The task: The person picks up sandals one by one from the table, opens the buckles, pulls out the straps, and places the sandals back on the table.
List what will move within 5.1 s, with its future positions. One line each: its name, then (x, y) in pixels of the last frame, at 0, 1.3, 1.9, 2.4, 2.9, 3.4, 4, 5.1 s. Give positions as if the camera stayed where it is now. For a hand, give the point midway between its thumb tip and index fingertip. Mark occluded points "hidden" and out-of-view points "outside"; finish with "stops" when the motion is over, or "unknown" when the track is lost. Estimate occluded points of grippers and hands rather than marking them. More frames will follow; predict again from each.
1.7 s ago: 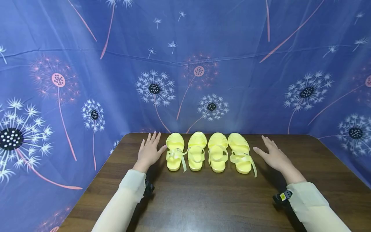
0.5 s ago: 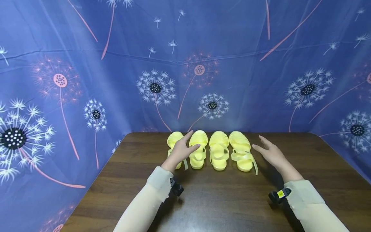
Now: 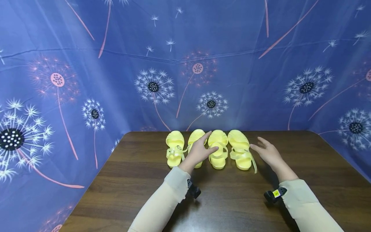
left hand: (219, 139) (242, 148) (241, 150) (243, 150) (243, 150) (243, 151) (245, 153) (246, 156)
right hand: (260, 140) (257, 145) (254, 148) (253, 150) (253, 152) (253, 152) (254, 154) (257, 157)

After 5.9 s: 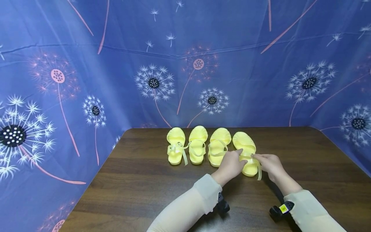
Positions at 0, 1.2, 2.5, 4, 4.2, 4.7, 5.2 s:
yellow sandal: (247, 154) (248, 159) (249, 165) stops
left hand: (250, 156) (249, 162) (252, 169) (260, 168) stops
right hand: (260, 157) (261, 162) (261, 168) (265, 173) (266, 175) stops

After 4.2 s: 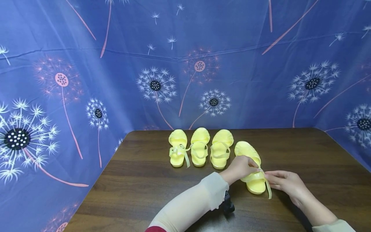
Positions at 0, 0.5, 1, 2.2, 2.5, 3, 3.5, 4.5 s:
right hand: (270, 177) (270, 179) (269, 179) (272, 179) (273, 182) (272, 181) (272, 178) (273, 185)

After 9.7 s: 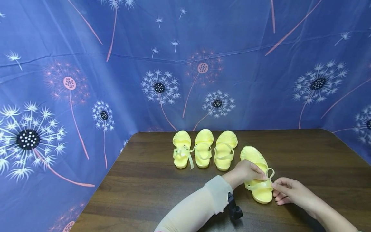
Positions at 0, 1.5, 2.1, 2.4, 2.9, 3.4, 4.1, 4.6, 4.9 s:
right hand: (277, 190) (278, 179) (276, 174) (274, 173) (274, 171) (279, 166) (278, 173) (274, 180) (273, 180)

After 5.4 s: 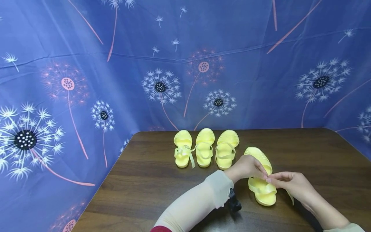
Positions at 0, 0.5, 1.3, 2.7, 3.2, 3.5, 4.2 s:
left hand: (272, 179) (271, 178) (267, 176) (256, 170) (260, 168) (269, 172) (272, 175)

